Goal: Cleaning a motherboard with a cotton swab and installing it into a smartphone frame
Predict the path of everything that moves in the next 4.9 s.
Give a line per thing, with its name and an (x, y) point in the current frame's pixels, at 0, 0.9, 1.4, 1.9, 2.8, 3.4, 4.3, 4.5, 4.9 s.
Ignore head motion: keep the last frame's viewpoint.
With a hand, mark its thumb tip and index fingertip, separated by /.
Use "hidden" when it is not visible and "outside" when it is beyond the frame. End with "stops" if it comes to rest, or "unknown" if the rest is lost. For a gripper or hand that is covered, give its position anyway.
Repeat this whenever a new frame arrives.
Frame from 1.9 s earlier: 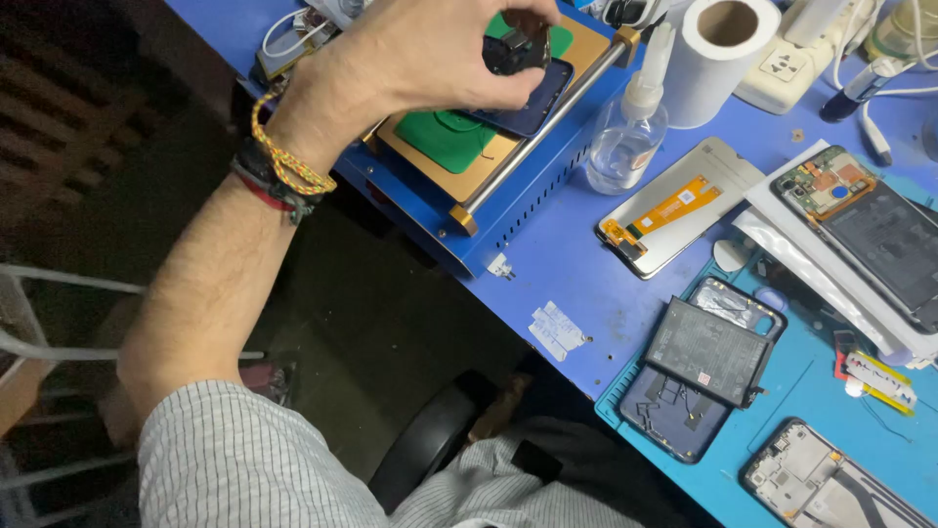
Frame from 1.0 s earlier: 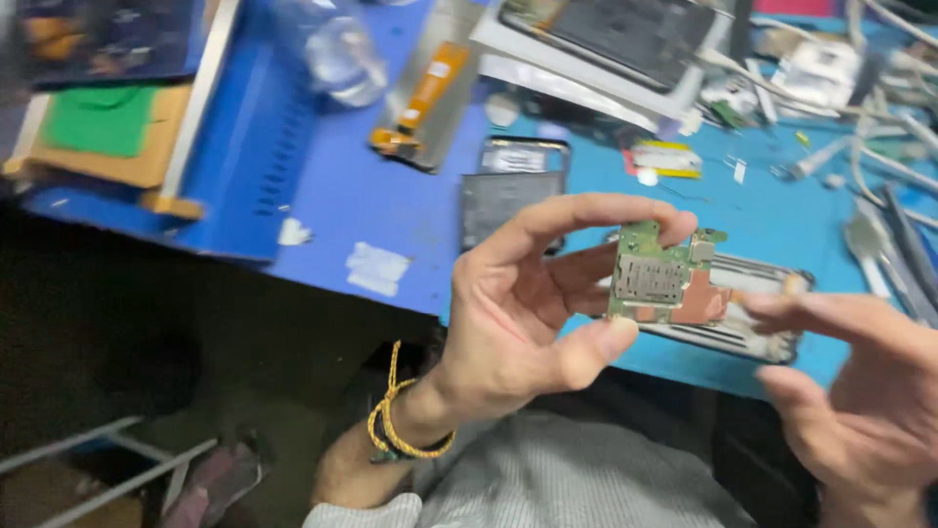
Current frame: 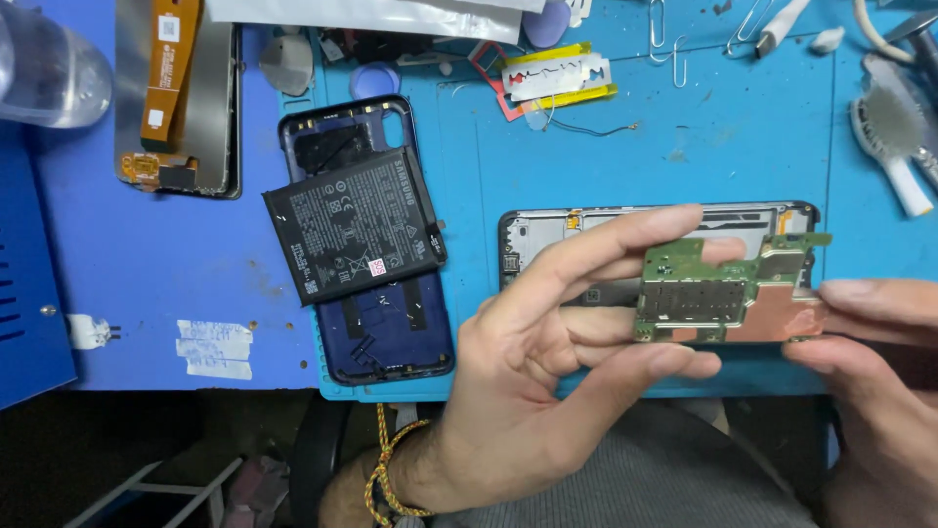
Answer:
green phone motherboard: (728, 293) (726, 318) (828, 304) (795, 289) (763, 333) (785, 318) stops
left hand: (678, 344)/(679, 214) (706, 389)/(662, 236) (790, 392)/(761, 231) (768, 408)/(756, 230) (696, 397)/(770, 248) (734, 387)/(735, 209) (714, 376)/(741, 214) (704, 373)/(736, 223) (709, 378)/(734, 217)
right hand: (815, 323)/(840, 297) (808, 337)/(814, 293) (839, 364)/(771, 366) (789, 377)/(752, 358) (764, 376)/(855, 236) (776, 359)/(887, 240) (784, 341)/(890, 241) (781, 341)/(890, 243) (799, 356)/(889, 244)

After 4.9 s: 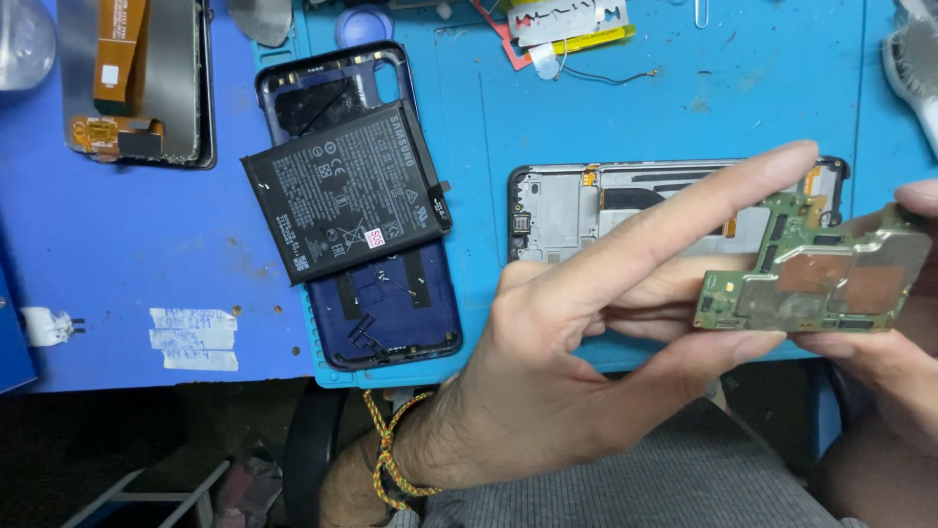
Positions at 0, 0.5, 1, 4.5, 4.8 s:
green phone motherboard: (815, 274) (830, 280) (825, 272) (728, 280) (724, 265)
left hand: (758, 338)/(775, 160) (768, 347)/(750, 157) (774, 349)/(773, 151) (704, 339)/(714, 333) (662, 343)/(722, 399)
right hand: (813, 321)/(904, 201) (866, 313)/(908, 220) (841, 299)/(919, 196) (780, 220)/(755, 122) (808, 186)/(810, 146)

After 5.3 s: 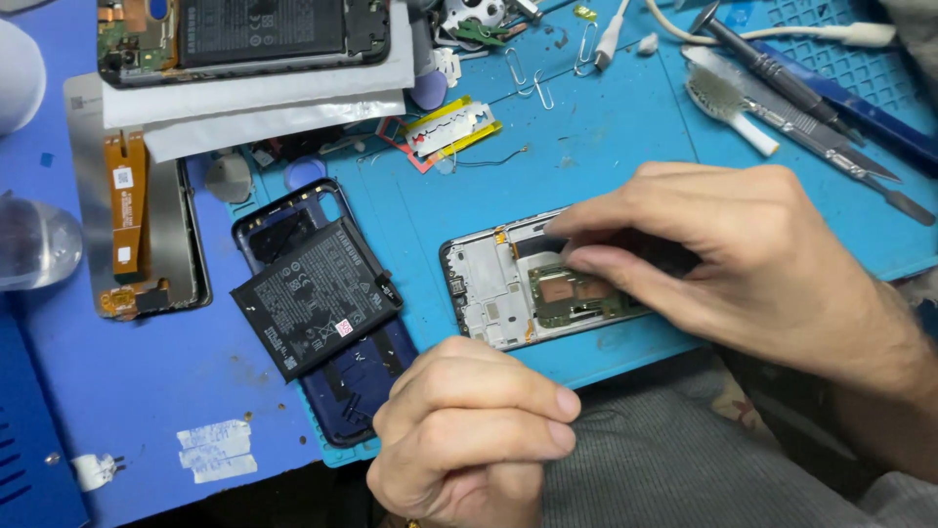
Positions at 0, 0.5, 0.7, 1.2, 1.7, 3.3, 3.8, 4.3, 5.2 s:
green phone motherboard: (583, 295) (575, 284) (575, 284) (575, 284) (575, 284) (575, 284) (575, 284) (601, 271) (635, 279)
small white cleaning brush: (724, 103) (724, 103) (733, 98) outside outside outside outside outside (836, 124)
clear plastic spray bottle: (35, 243) (35, 243) (35, 243) (35, 243) (35, 243) (83, 127) outside (39, 265) (39, 265)
left hand: (530, 424)/(560, 436) (543, 398)/(586, 424) (538, 398)/(586, 429) (529, 438)/(521, 382) outside outside outside/(264, 527) (623, 306)/(585, 261) (646, 292)/(641, 262)
right hand: (570, 266)/(558, 228) (716, 121)/(739, 49) (714, 98)/(718, 66) outside/(539, 480) unknown

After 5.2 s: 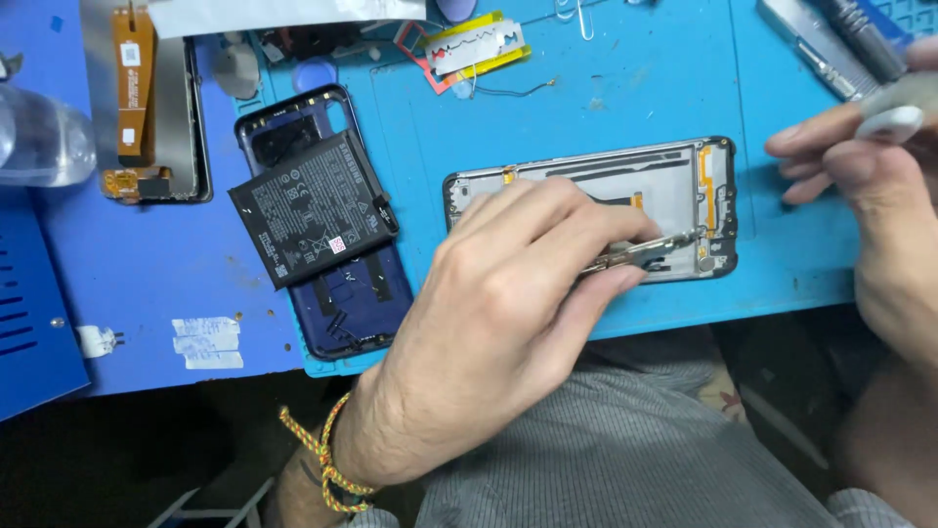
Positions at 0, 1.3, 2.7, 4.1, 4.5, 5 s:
green phone motherboard: (633, 254) (659, 275) (653, 273) (657, 258) (654, 269) (650, 272)
small white cleaning brush: (897, 114) (734, 253) (739, 210) (875, 152) (729, 202) (691, 264)
left hand: (632, 266)/(632, 234) (689, 290)/(709, 222) (688, 288)/(704, 218) (674, 283)/(687, 204) (686, 281)/(694, 195) (691, 283)/(694, 197)
right hand: (842, 137)/(857, 92) (831, 193)/(807, 185) (795, 167)/(783, 170) (869, 201)/(890, 178) (806, 134)/(788, 147) (788, 152)/(770, 166)

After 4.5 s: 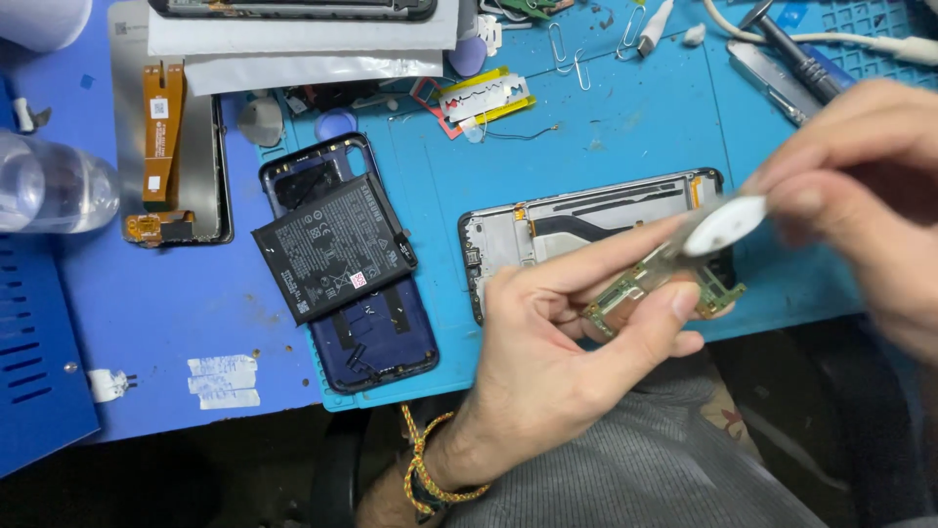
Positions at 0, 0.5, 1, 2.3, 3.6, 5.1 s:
green phone motherboard: (657, 290) (659, 292) (662, 289) (646, 255) (627, 254) (626, 269)
small white cleaning brush: (723, 226) (693, 284) (714, 289) (704, 287) (654, 306) (729, 215)
left hand: (695, 299)/(693, 221) (699, 300)/(694, 223) (697, 309)/(698, 229) (651, 256)/(679, 195) (623, 250)/(649, 177) (632, 274)/(666, 205)
right hand: (787, 165)/(771, 176) (772, 181)/(757, 193) (782, 210)/(764, 219) (753, 239)/(745, 247) (747, 230)/(731, 235) (769, 197)/(739, 208)

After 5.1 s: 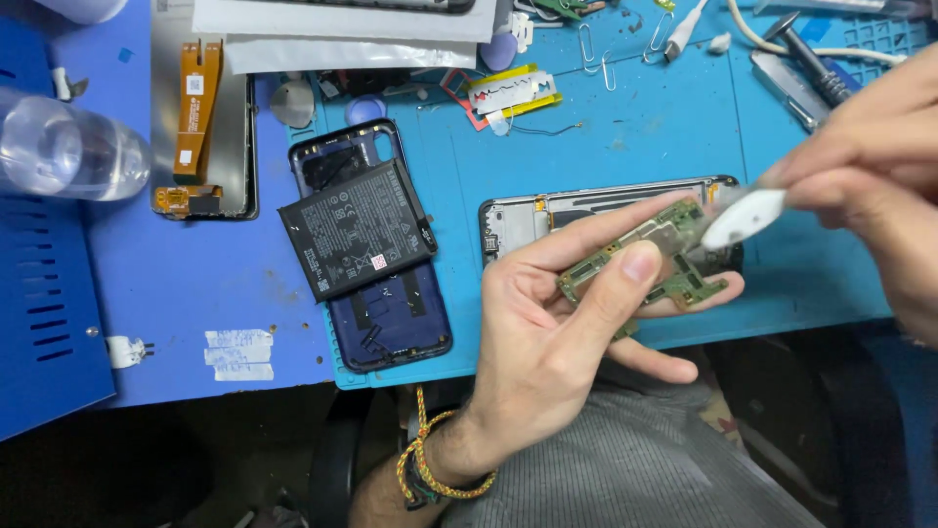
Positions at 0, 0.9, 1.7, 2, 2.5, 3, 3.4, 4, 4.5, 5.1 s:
green phone motherboard: (645, 261) (626, 218) (639, 211) (642, 220) (643, 225) (637, 221) (673, 242) (645, 203) (655, 215) (670, 226)
small white cleaning brush: (742, 219) (855, 166) (681, 245) (656, 289) (633, 316) (637, 295) (750, 227) (837, 174) (760, 197) (763, 204)
left hand: (653, 263)/(685, 203) (615, 218)/(639, 135) (608, 210)/(655, 132) (611, 219)/(663, 143) (606, 219)/(659, 143) (588, 218)/(609, 171) (687, 265)/(683, 199) (609, 203)/(638, 176) (638, 220)/(653, 196) (638, 238)/(650, 210)
right hand: (782, 203)/(752, 213) (874, 212)/(865, 202) (686, 247)/(681, 245) (707, 239)/(698, 235) (688, 273)/(674, 251) (670, 262)/(672, 237) (753, 178)/(755, 194) (915, 162)/(868, 144) (807, 176)/(784, 185) (787, 189)/(763, 210)

